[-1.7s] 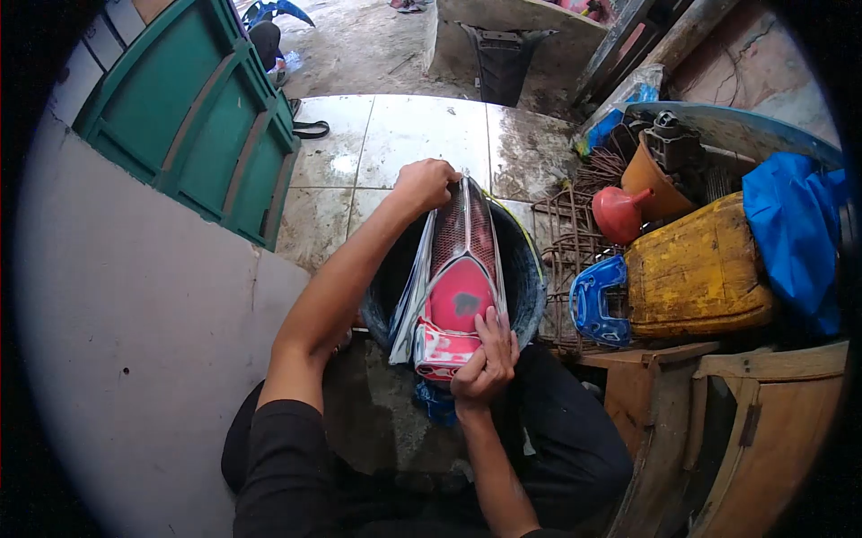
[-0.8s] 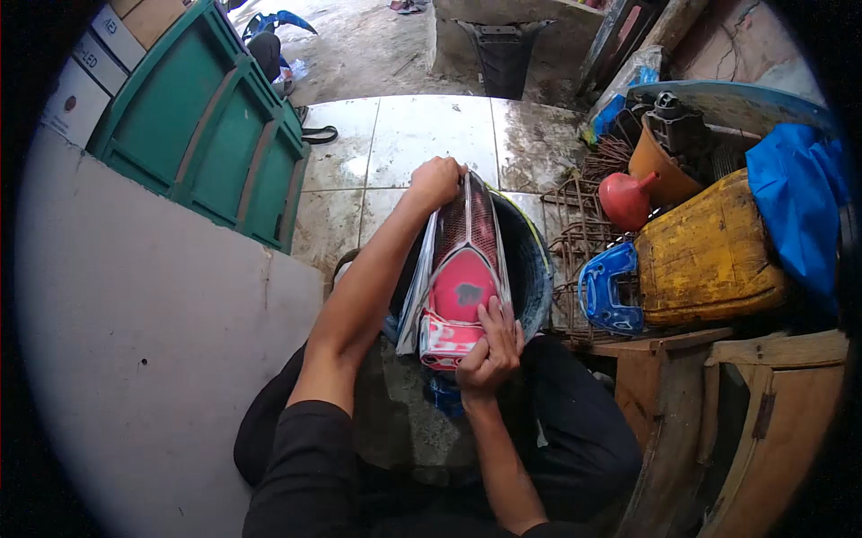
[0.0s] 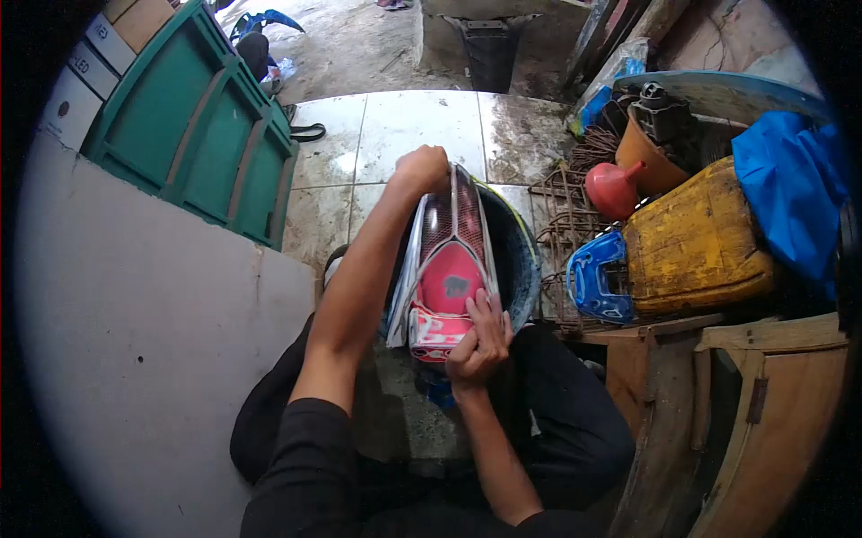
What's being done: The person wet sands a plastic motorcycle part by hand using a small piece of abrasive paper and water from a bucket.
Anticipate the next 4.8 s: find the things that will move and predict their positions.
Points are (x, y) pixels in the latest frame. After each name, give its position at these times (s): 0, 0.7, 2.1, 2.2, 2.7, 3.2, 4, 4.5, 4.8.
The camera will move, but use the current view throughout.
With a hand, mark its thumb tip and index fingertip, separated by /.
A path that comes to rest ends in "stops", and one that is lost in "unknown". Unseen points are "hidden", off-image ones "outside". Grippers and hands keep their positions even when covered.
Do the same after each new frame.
left hand: (447, 173)/(440, 168) (444, 165)/(442, 164) (442, 171)/(437, 172) (447, 168)/(437, 166) (451, 167)/(439, 167) (448, 169)/(440, 167) (449, 177)/(439, 179) stops

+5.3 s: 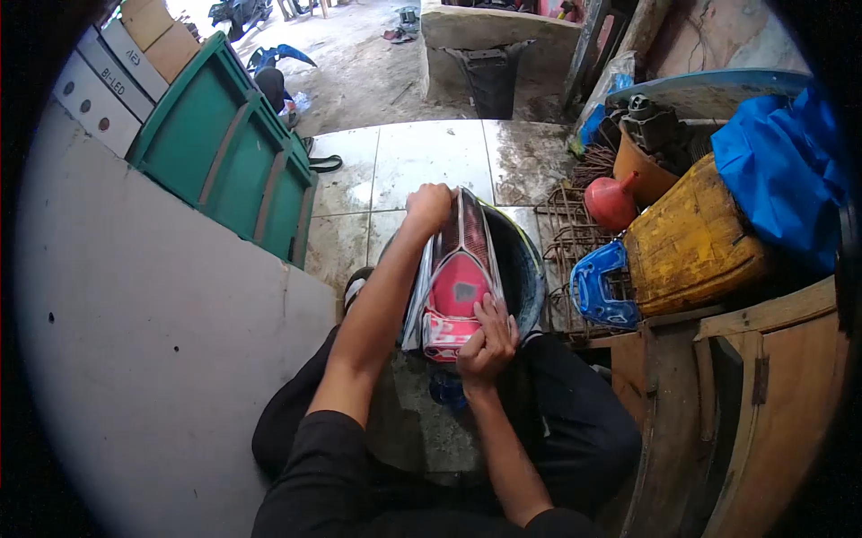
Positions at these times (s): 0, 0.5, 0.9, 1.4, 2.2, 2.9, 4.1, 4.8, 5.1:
left hand: (453, 197)/(443, 202) (451, 204)/(447, 205) (440, 204)/(455, 195) (447, 198)/(465, 186) (444, 199)/(450, 197) stops

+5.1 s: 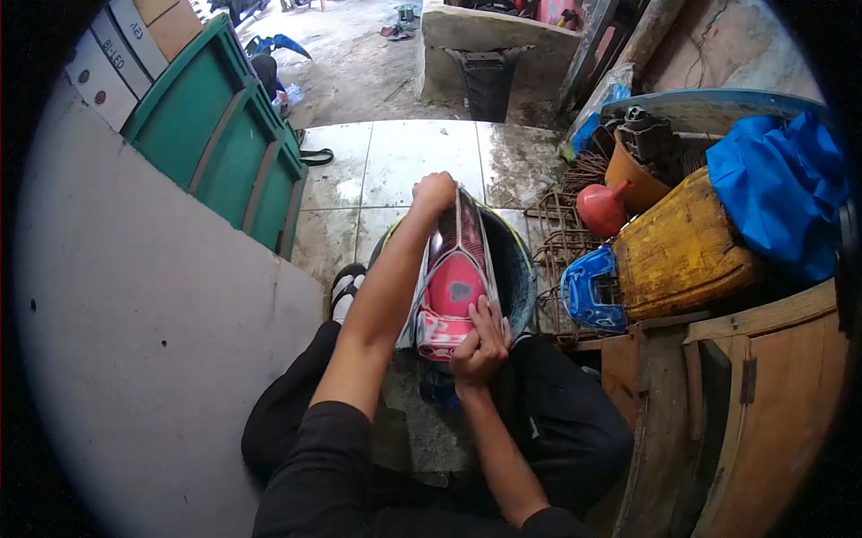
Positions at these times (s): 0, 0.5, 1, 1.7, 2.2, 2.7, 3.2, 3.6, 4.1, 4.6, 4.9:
left hand: (447, 196)/(443, 193) (453, 192)/(444, 187) (450, 197)/(442, 195) (443, 194)/(441, 191) (445, 195)/(444, 190) (447, 196)/(446, 193) (448, 193)/(442, 194) (418, 222)/(441, 210) (414, 283)/(421, 268) (428, 305)/(414, 279) (439, 303)/(426, 274)

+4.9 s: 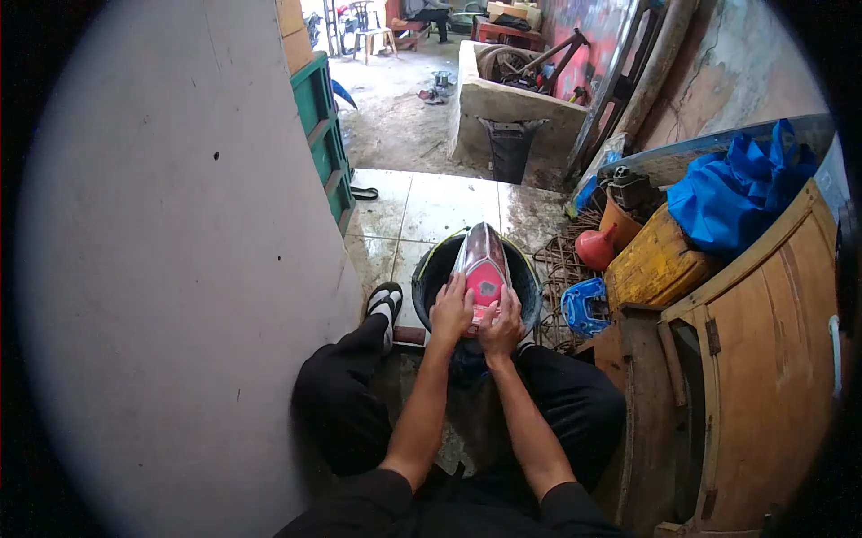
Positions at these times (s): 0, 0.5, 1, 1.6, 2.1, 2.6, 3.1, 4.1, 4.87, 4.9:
left hand: (472, 292)/(463, 274) (473, 261)/(466, 251) (494, 254)/(482, 239) (498, 231)/(486, 224) (495, 282)/(473, 261) (502, 228)/(481, 230) (505, 265)/(476, 251) (504, 228)/(482, 224) (498, 234)/(481, 228) (497, 227)/(481, 223)
right hand: (495, 303)/(506, 288) (497, 290)/(512, 282) (503, 291)/(512, 282) (506, 292)/(513, 282) stops

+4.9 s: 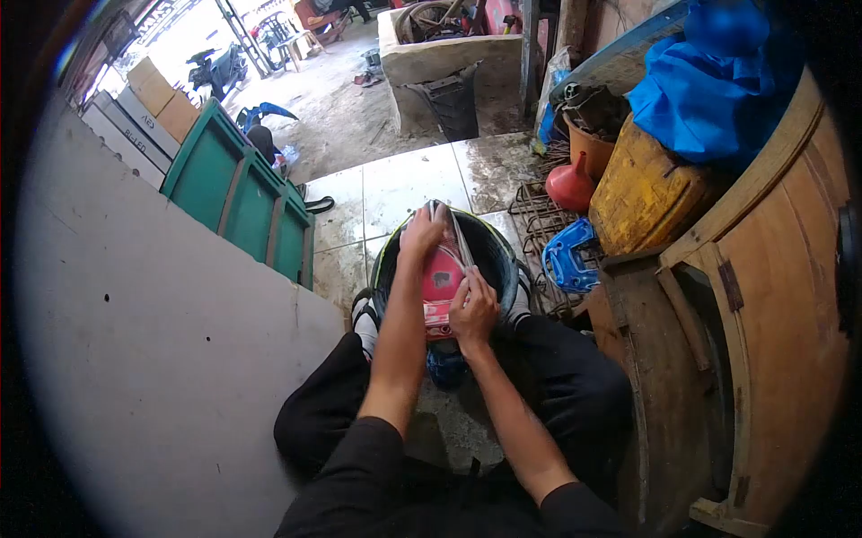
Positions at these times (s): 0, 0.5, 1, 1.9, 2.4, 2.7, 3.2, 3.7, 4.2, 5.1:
left hand: (439, 204)/(424, 204) (437, 269)/(416, 255) (446, 221)/(427, 215) (427, 271)/(412, 259) (437, 213)/(428, 209) (427, 266)/(419, 251) (433, 237)/(425, 227) (438, 194)/(436, 192) (439, 239)/(428, 226) (444, 200)/(436, 194)

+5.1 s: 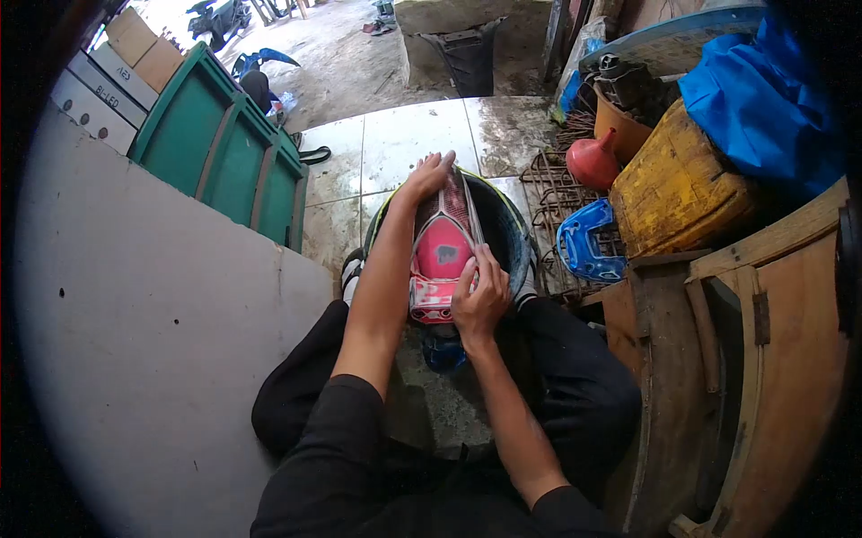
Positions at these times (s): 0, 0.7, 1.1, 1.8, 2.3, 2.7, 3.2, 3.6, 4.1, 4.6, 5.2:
red and clear plastic motorcycle tail light: (443, 242) (443, 241) (444, 238) (444, 239) (441, 241) (439, 242) (437, 243) (443, 245) (435, 246) (430, 248) (429, 253)
left hand: (455, 160)/(445, 153) (460, 160)/(440, 157) (451, 247)/(419, 220) (449, 249)/(415, 224) (454, 202)/(427, 185) (452, 167)/(431, 167) (448, 236)/(417, 219) (458, 189)/(435, 174) (425, 279)/(402, 253) (401, 297)/(394, 275) (390, 308)/(389, 288)
right hand: (475, 262)/(480, 248) (473, 262)/(480, 248) (471, 266)/(480, 249) (473, 267)/(481, 252) (473, 264)/(479, 250) (471, 266)/(476, 251) (473, 267)/(478, 252) (473, 263)/(478, 250) (474, 264)/(478, 251) (455, 262)/(476, 246) (456, 263)/(475, 241)

